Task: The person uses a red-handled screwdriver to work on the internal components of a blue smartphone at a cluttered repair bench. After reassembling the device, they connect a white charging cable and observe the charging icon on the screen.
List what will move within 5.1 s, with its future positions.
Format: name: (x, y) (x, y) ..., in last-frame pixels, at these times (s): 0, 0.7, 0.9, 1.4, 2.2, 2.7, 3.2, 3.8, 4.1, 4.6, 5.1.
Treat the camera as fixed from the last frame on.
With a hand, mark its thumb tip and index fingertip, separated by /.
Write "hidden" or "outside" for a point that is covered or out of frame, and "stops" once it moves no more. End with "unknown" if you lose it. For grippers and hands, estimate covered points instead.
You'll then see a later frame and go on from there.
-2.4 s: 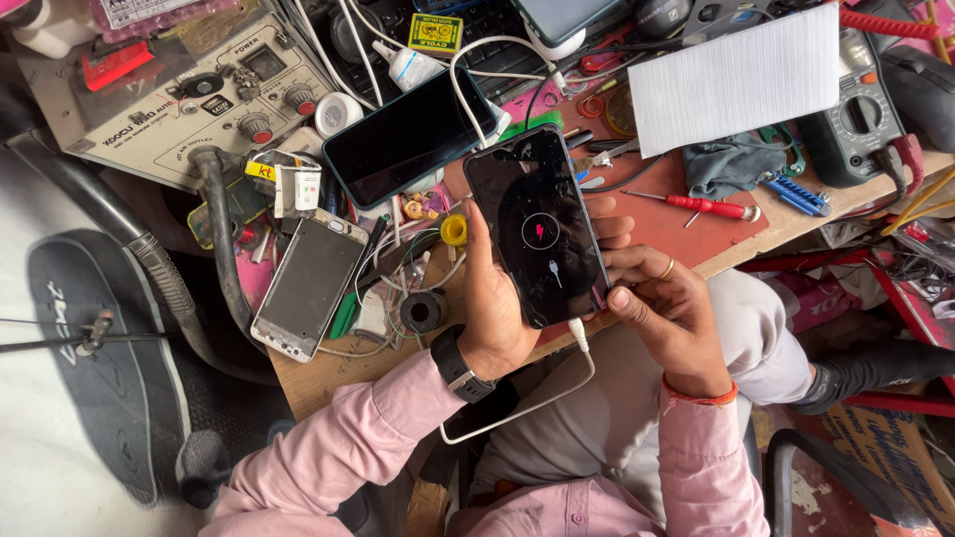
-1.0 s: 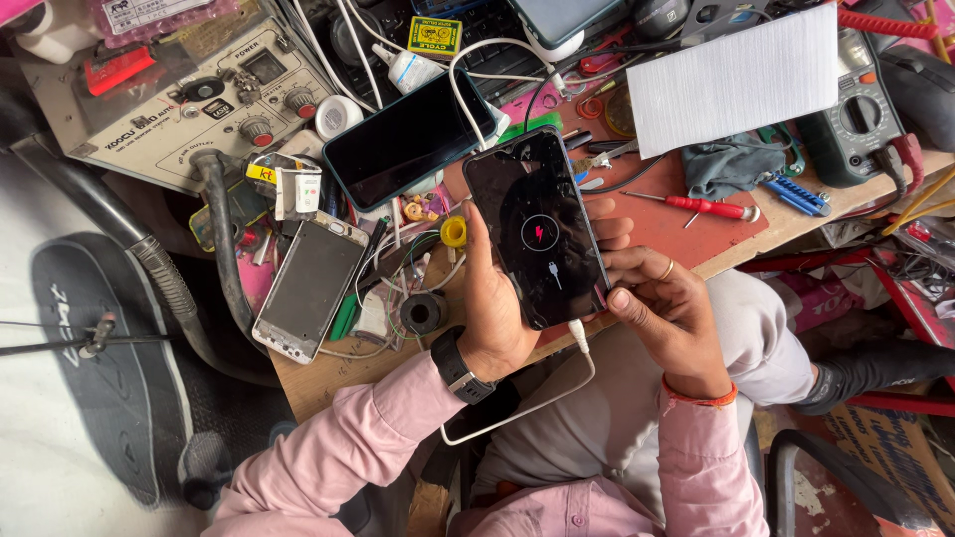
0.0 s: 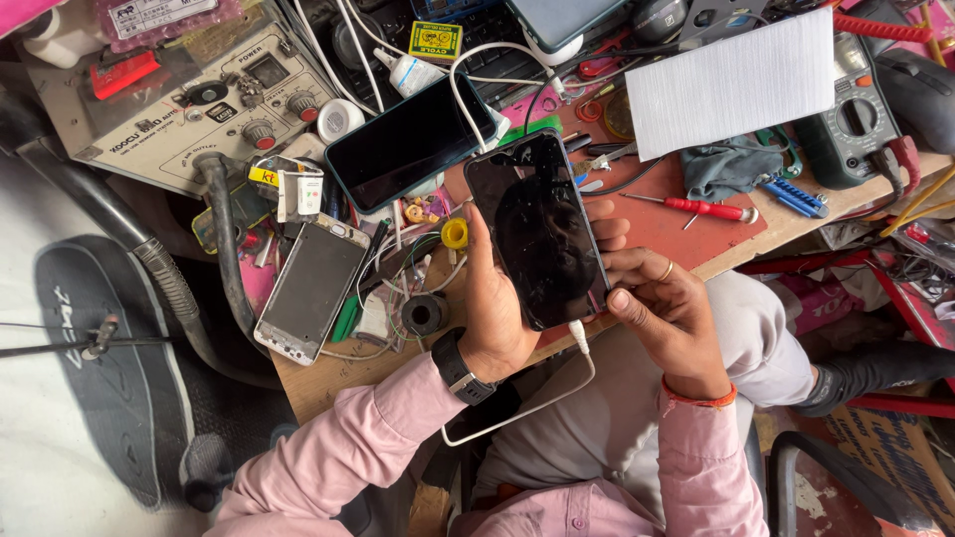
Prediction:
blue smartphone with black screen: (536, 230) (535, 231) (535, 231) (534, 230) (536, 231) (533, 230) (553, 244) stops
right hand: (614, 296)/(599, 263) (613, 295)/(596, 264) (613, 293)/(597, 265) (610, 295)/(595, 267) (614, 296)/(601, 263) (613, 293)/(598, 262) (639, 167)/(637, 150) (601, 143)/(613, 126) (615, 135)/(620, 139) (693, 109)/(674, 145) (659, 158)/(655, 174)

